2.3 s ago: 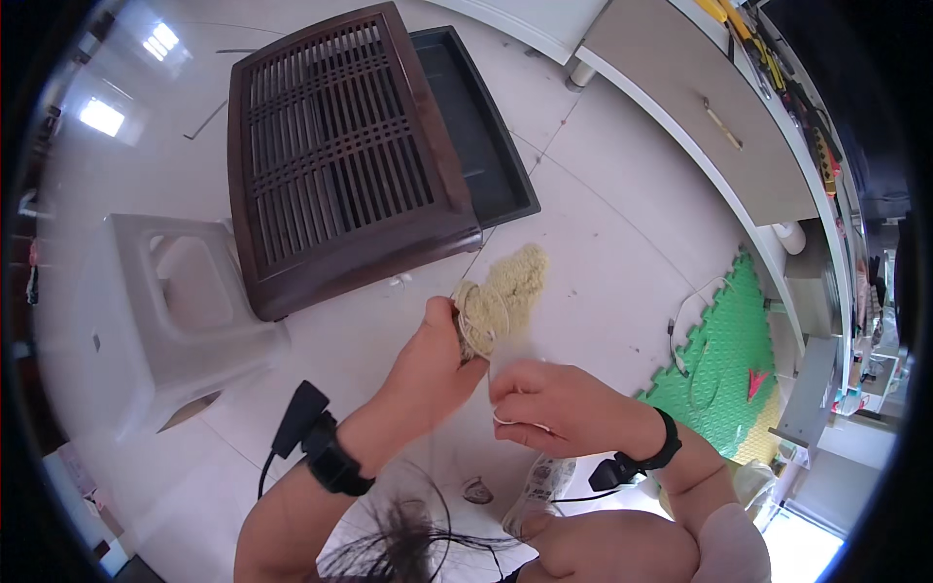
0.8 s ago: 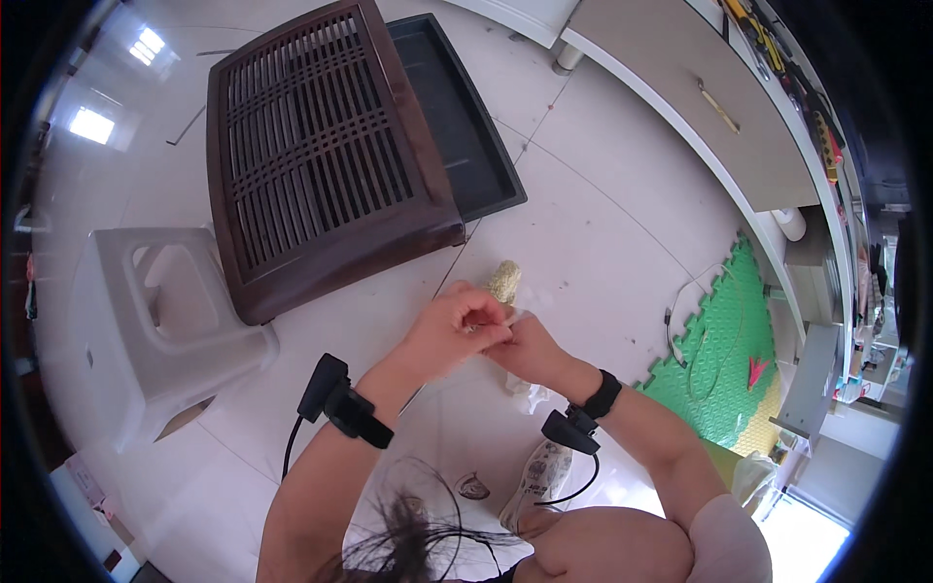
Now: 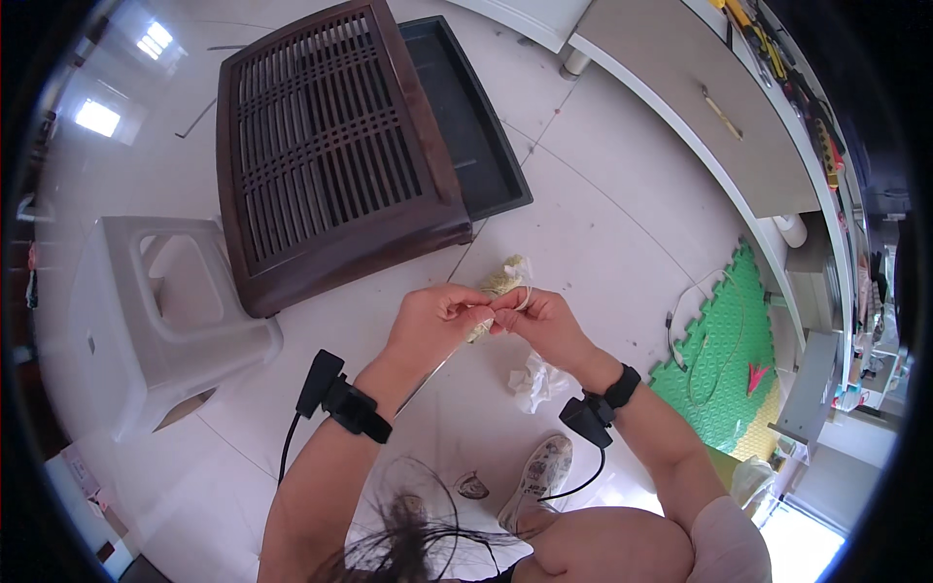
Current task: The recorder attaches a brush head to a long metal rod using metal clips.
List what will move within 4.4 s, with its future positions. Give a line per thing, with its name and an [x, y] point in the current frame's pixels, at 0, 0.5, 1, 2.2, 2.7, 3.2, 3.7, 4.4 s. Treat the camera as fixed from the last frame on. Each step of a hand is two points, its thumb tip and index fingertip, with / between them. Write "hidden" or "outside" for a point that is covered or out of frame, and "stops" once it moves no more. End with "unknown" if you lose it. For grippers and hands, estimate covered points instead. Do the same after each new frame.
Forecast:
white string: [516, 300] [468, 306] [469, 320] [472, 334] [502, 327] [483, 333] [490, 321] [506, 319]
left hand: [482, 311]/[487, 300] [474, 316]/[480, 307] [406, 305]/[407, 306] [462, 345]/[474, 324] [466, 369]/[465, 360] [468, 328]/[477, 322] [488, 320]/[494, 321] [478, 321]/[488, 315]
right hand: [499, 315]/[489, 312] [496, 318]/[483, 308] [533, 341]/[526, 340] [482, 354]/[489, 348] [486, 343]/[491, 336] [490, 330]/[485, 322] [496, 325]/[499, 312] [503, 332]/[506, 321]

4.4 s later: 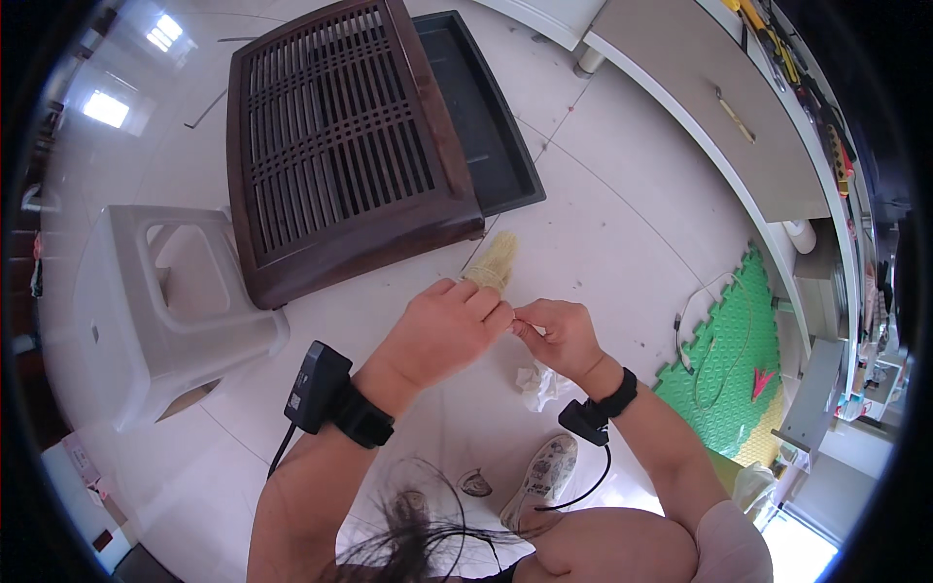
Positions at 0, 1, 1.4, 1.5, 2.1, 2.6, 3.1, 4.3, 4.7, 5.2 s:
metal rod with yellow cloth head: [491, 265] [491, 265] [491, 265] [491, 265] [421, 366] [539, 319] [519, 342] [718, 354] [736, 300] [702, 288]
white string: [515, 316] [487, 311] [489, 308] [485, 305] [476, 300] [615, 234] [687, 187] hidden hidden hidden
left hand: [486, 318]/[497, 312] [466, 304]/[477, 298] [462, 299]/[477, 291] [434, 301]/[448, 294] [411, 391]/[393, 345] [518, 361]/[514, 341] [445, 435]/[446, 431] [539, 330]/[541, 292] [447, 386]/[387, 313] [446, 399]/[379, 319]
right hand: [511, 329]/[515, 319] [509, 321]/[508, 316] [513, 319]/[515, 319] [523, 320]/[526, 321] [505, 385]/[521, 382] [438, 446]/[414, 431] [626, 259]/[604, 260] [679, 418]/[685, 403] [706, 335]/[714, 322] [663, 410]/[676, 392]

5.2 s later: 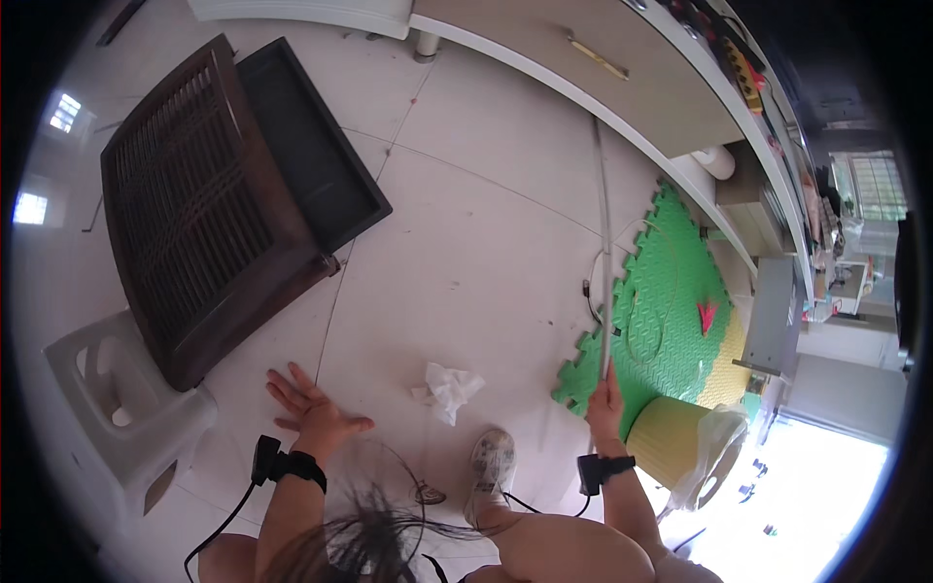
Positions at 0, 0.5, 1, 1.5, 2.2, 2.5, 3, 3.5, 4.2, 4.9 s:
metal rod with yellow cloth head: [606, 248] [616, 196] [570, 194] [562, 244] [565, 228] [588, 249] [592, 268] [604, 220] [634, 249] [617, 208]
white string: hidden hidden hidden [471, 70] [492, 69] [501, 69] [554, 96] hidden hidden hidden
right hand: [601, 378]/[611, 355] [608, 227]/[616, 212] [584, 298]/[590, 272] [606, 460]/[613, 435] [598, 418]/[604, 394] [608, 453]/[610, 433] [573, 470]/[567, 469] [608, 311]/[598, 329] [624, 402]/[619, 424] [624, 263]/[615, 286]

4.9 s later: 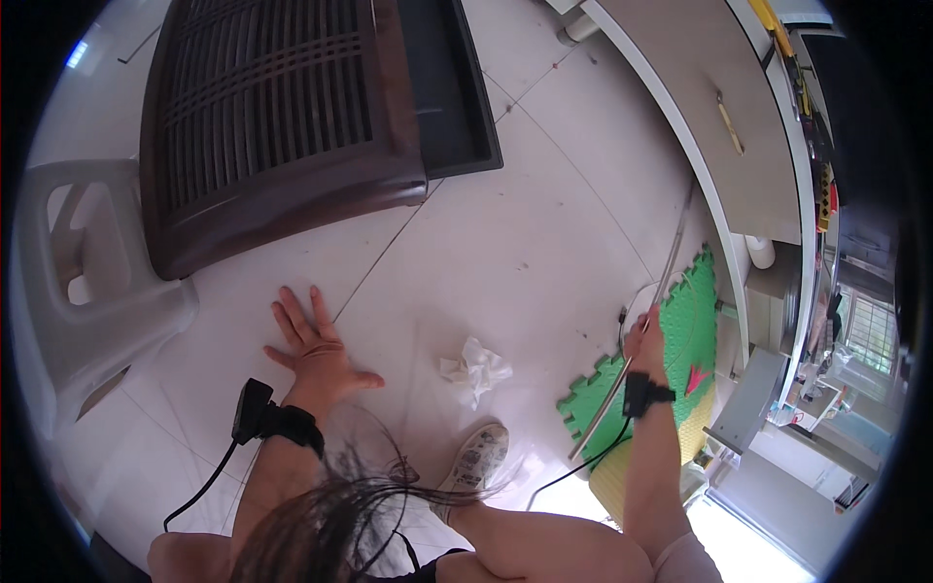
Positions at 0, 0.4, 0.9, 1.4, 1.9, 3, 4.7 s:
metal rod with yellow cloth head: [672, 255] [686, 282] [640, 248] [639, 244] [665, 318] [543, 358] [543, 358]
white string: hidden hidden hidden [604, 54] [657, 142] [569, 256] [569, 256]
set of metal hex keys: hidden hidden hidden hidden [604, 138] [604, 138] [635, 180]
right hand: [657, 306]/[642, 323] [665, 333]/[649, 353] [609, 400]/[598, 421] [615, 418]/[607, 438] [577, 543]/[573, 552] [636, 170]/[637, 154] [645, 180]/[648, 168]

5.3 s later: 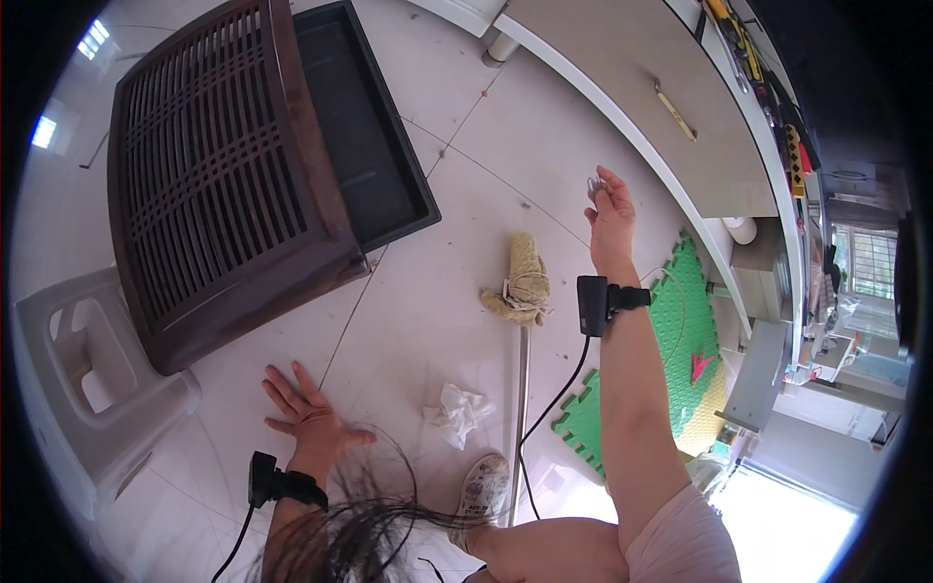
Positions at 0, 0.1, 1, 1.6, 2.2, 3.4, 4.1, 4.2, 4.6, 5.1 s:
set of metal hex keys: [595, 189] [596, 190] [615, 184] [626, 225] [637, 330] [632, 424] [623, 427] [615, 420] [621, 429] [626, 432]
right hand: [597, 193]/[600, 169] [599, 195]/[600, 169] [623, 190]/[617, 187] [647, 234]/[637, 238] [661, 337]/[657, 333] [639, 429]/[638, 424] [627, 431]/[628, 425] [627, 429]/[628, 422] [637, 431]/[632, 426] [644, 436]/[640, 430]

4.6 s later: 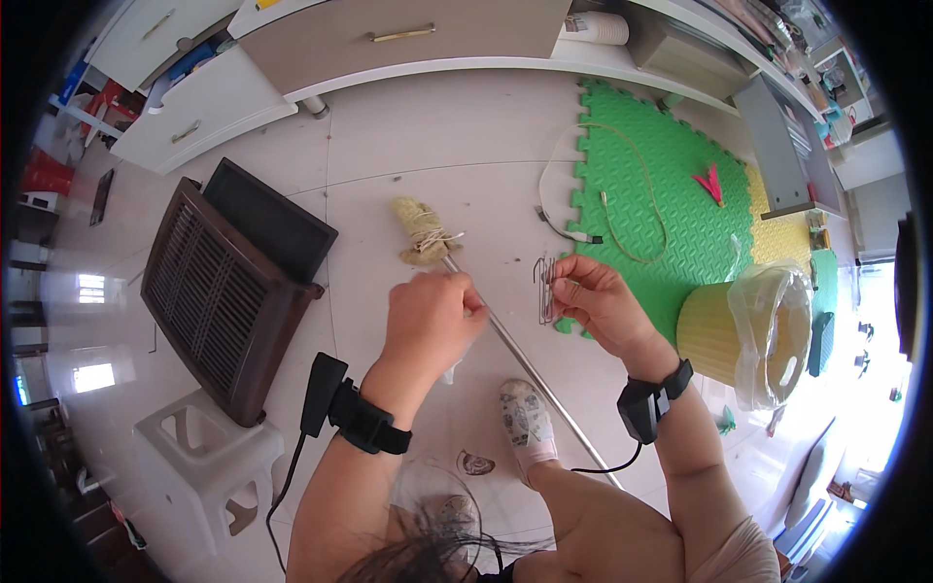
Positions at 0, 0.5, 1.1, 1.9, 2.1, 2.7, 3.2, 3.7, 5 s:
set of metal hex keys: [545, 290] [531, 290] [516, 272] [509, 284] [512, 289] [514, 283] [507, 288] [501, 299] [602, 297]
left hand: [467, 304]/[466, 285] [521, 301]/[526, 299] [507, 298]/[506, 296] [493, 304]/[492, 303] [498, 306]/[502, 309] [499, 306]/[501, 307] [488, 308]/[485, 306] [485, 316]/[482, 320] [495, 290]/[489, 296]
right hand: [558, 282]/[552, 281] [547, 282]/[539, 278] [524, 286]/[522, 283] [523, 337]/[512, 293] [527, 275]/[516, 259] [539, 270]/[536, 260] [579, 241]/[576, 223] [573, 228]/[554, 236] [603, 302]/[595, 293]

